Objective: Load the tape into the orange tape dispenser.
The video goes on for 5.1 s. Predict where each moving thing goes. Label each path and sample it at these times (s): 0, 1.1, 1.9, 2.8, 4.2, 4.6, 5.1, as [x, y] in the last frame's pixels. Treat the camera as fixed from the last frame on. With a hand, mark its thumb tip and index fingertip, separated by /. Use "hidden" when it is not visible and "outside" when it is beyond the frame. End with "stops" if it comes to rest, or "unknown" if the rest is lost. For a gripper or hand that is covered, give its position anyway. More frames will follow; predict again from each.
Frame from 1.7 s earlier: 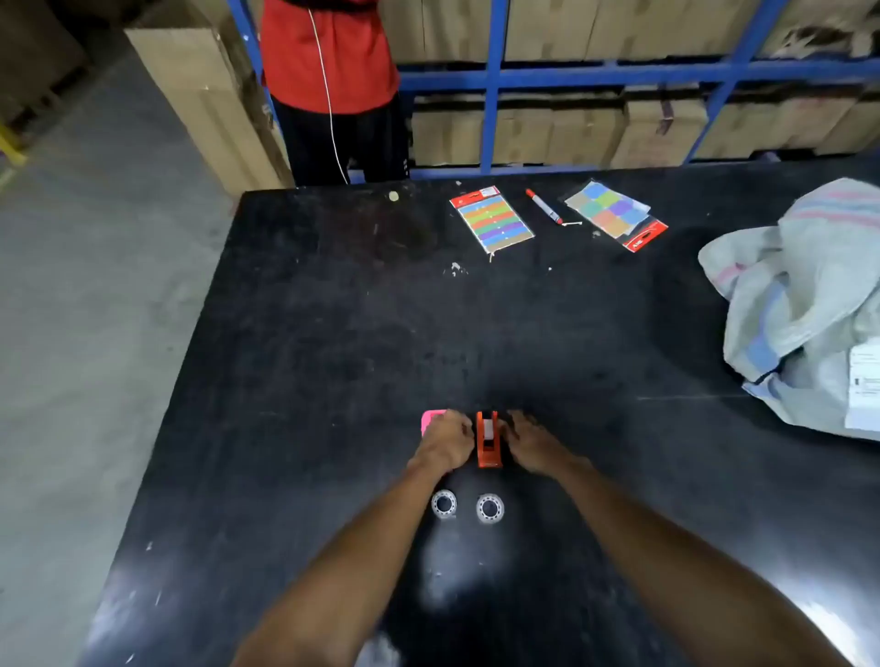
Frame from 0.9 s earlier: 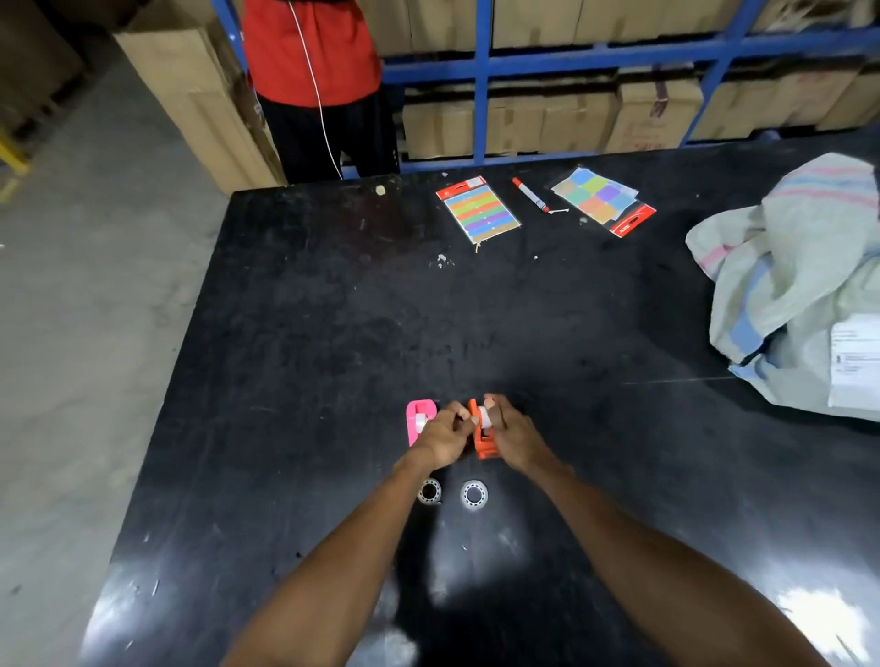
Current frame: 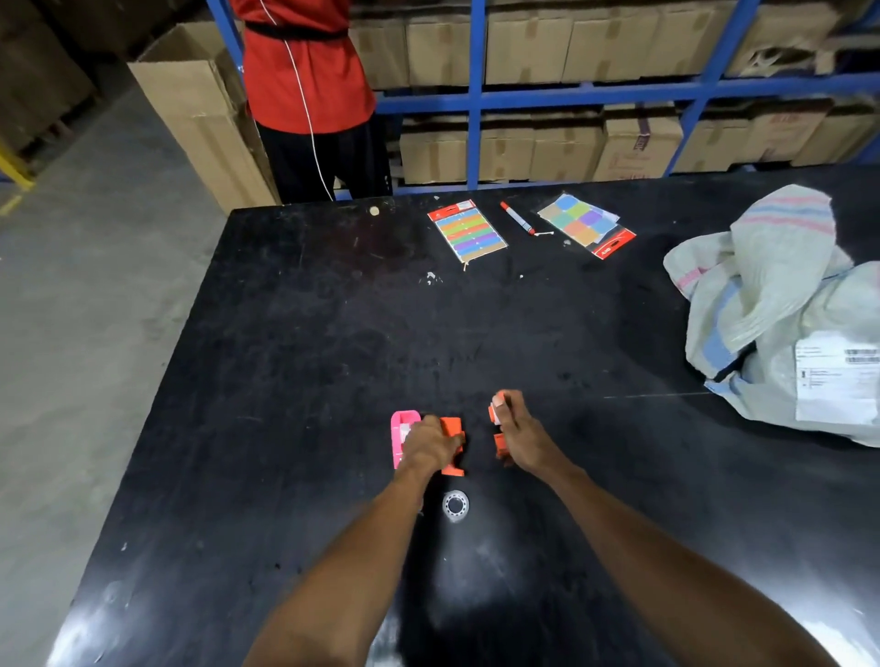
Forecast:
orange tape dispenser body: [499, 429] [518, 443] [562, 457] [536, 473] [495, 478] [488, 472] [503, 455]
clear tape roll: [455, 505] [455, 505] [455, 505] [468, 505] [476, 465] [478, 455] [497, 440]
empty white tape core: [495, 411] [515, 425] [517, 503] stops
left hand: [463, 436]/[446, 438] [504, 420]/[509, 419] [524, 512]/[517, 497] [477, 510]/[460, 488] [475, 486]/[477, 459] [483, 470]/[479, 435] [452, 446]/[453, 438]
right hand: [495, 395]/[495, 407] [522, 408]/[512, 416] [568, 435]/[561, 428] [539, 452]/[533, 445] [491, 456]/[484, 442] [486, 449]/[476, 435] [502, 435]/[495, 422]

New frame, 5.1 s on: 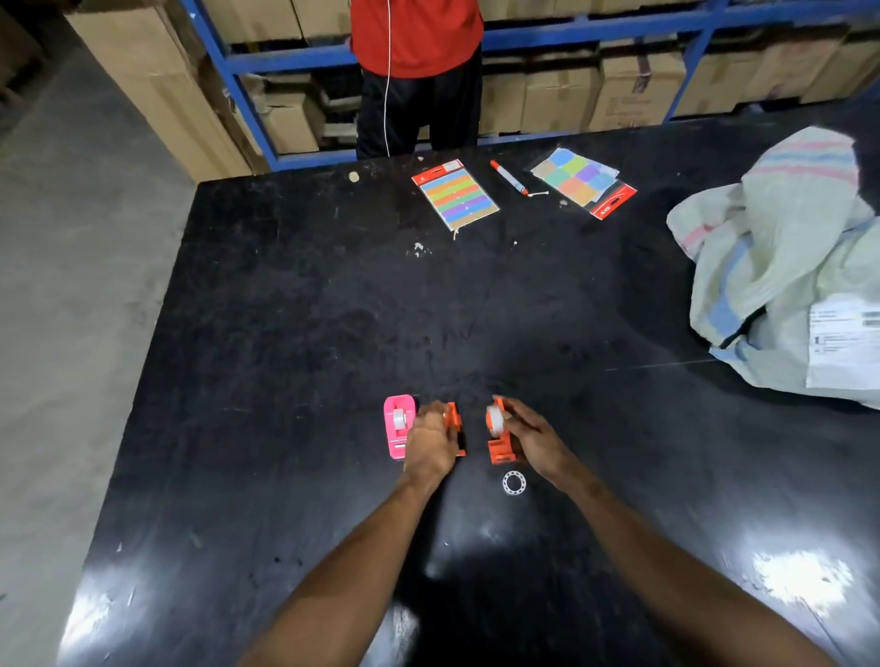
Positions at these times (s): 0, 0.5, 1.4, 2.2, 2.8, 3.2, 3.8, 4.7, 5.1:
orange tape dispenser body: [500, 435] [510, 428] [478, 431] [449, 429] [430, 425] [434, 430] [442, 433] [430, 399] [440, 403]
orange dispenser side cover: [454, 426] [470, 417] [455, 440] [422, 449] [401, 442] [408, 448] [420, 446] [409, 408] [420, 406]
clear tape roll: [494, 419] [503, 410] [472, 412] [441, 413] [420, 411] [426, 416] [440, 416] [426, 389] [433, 389]
left hand: [446, 428]/[447, 418] [474, 416]/[463, 408] [467, 419]/[455, 403] [434, 421]/[428, 405] [414, 412]/[434, 412] [418, 416]/[437, 416] [427, 420]/[444, 414] [413, 392]/[433, 393] [422, 390]/[439, 390]
right hand: [498, 415]/[491, 400] [509, 405]/[500, 390] [487, 407]/[475, 391] [450, 403]/[441, 387] [416, 399]/[415, 393] [433, 384]/[427, 397] [435, 386]/[438, 400] [433, 438]/[435, 450] [468, 403]/[462, 405]

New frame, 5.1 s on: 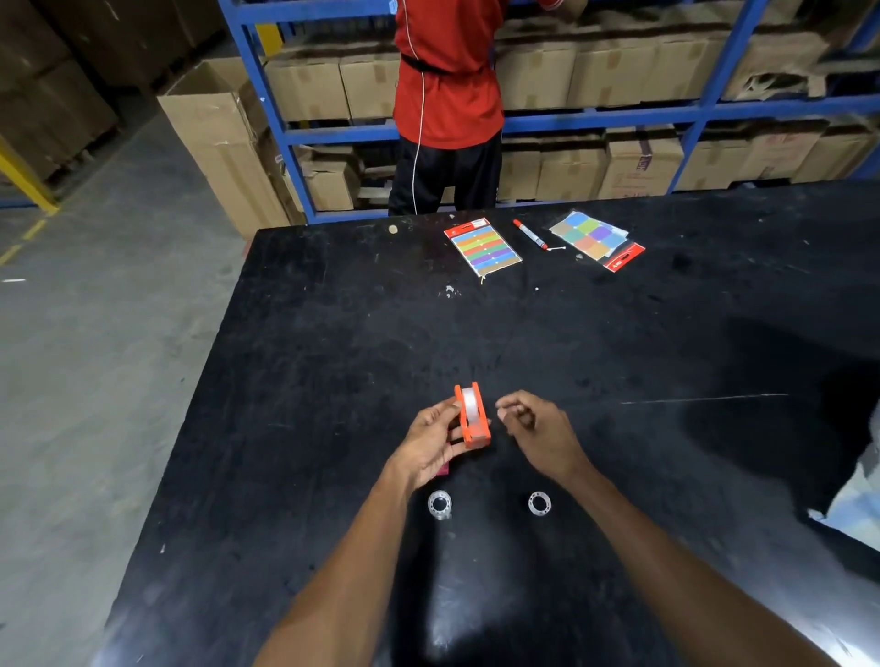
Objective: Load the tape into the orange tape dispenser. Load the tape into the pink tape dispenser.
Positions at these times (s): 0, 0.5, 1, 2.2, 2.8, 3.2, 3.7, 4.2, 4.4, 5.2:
orange tape dispenser body: [474, 419] [485, 430] [488, 445] [491, 429] stops
orange dispenser side cover: [462, 414] [474, 421] [478, 432] hidden hidden hidden [470, 433] stops
pink tape dispenser: [444, 469] [444, 469] [444, 469] [433, 449] [432, 445] stops
clear tape roll: [470, 404] [482, 417] [485, 432] hidden [488, 427] stops
empty white tape core: hidden hidden [433, 434] [433, 439] [436, 438] [432, 437] [431, 449] [456, 483] [474, 502] [474, 509]
small clear spindle: hidden hidden hidden hidden hidden hidden [418, 452] [414, 473] [412, 479] [404, 477]
left hand: [461, 404]/[475, 407] [477, 415]/[486, 409] [475, 431]/[477, 426] [430, 488]/[419, 415] [430, 474]/[424, 417] [417, 472]/[411, 406] [418, 455]/[436, 448] [418, 475]/[419, 470] [416, 487]/[417, 472] [404, 485]/[405, 476]
right hand: [503, 416]/[498, 417] [495, 420]/[488, 408] [499, 434]/[488, 422] [436, 438]/[431, 426] [437, 439]/[437, 434] [437, 444]/[430, 440] [432, 462]/[434, 466] [461, 498]/[462, 492] [474, 517]/[470, 505] [445, 532]/[442, 493]

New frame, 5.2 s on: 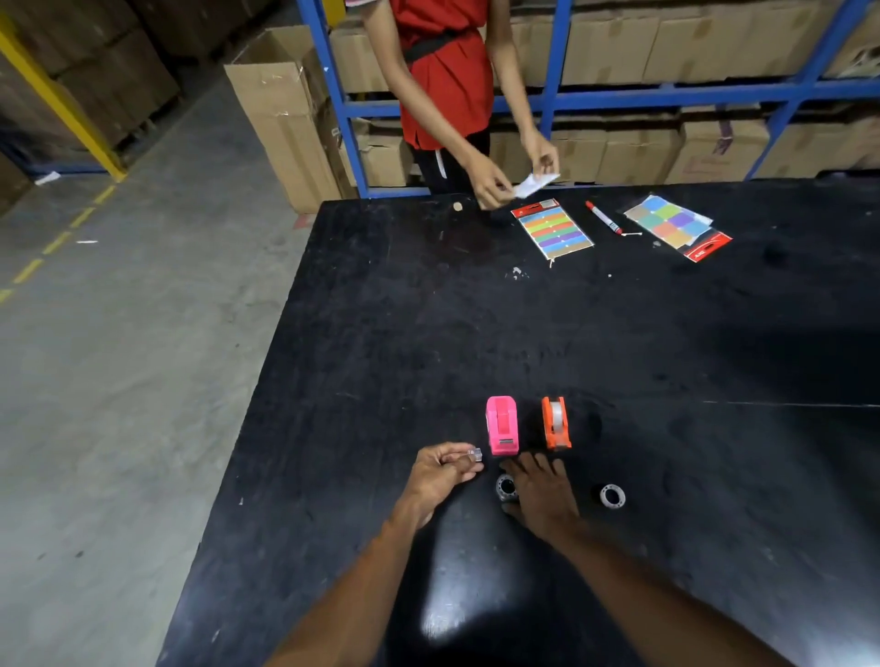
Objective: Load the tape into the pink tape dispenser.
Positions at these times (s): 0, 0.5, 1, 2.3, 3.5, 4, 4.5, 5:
clear tape roll: [506, 487] [491, 458] [498, 467] [508, 433] [500, 412] stops
small clear spindle: [476, 454] [478, 460] [488, 471] hidden hidden hidden hidden hidden
left hand: [476, 462]/[476, 453] [484, 462]/[485, 453] [491, 477]/[491, 466] [494, 448]/[498, 440] [504, 448]/[491, 391] stops
right hand: [510, 511]/[507, 472] [491, 474]/[492, 451] [497, 482]/[490, 450] [512, 449]/[509, 437] [507, 414]/[505, 408] [499, 407]/[494, 396] [504, 413]/[504, 409] [507, 434]/[508, 436]

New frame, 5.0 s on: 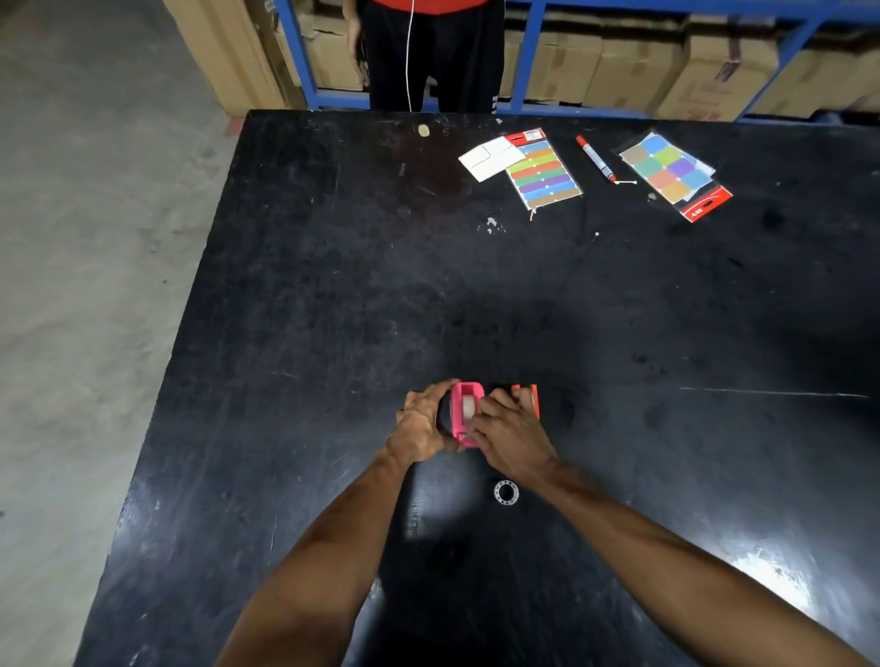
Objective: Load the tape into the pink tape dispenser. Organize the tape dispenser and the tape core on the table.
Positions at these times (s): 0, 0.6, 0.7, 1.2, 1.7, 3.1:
empty white tape core: [580, 497] [580, 497] [580, 497] [580, 497] hidden [413, 412]
empty white tape core: [506, 492] [506, 492] [506, 492] [506, 492] [506, 492] [376, 415]
left hand: [469, 454]/[457, 382] [469, 455]/[459, 383] [467, 451]/[457, 381] [459, 465]/[456, 380] [470, 465]/[485, 437] [372, 421]/[374, 398]
right hand: [478, 437]/[479, 439] [479, 457]/[480, 456] [478, 456]/[477, 454] [488, 471]/[477, 455] [555, 475]/[558, 469] [426, 421]/[411, 387]

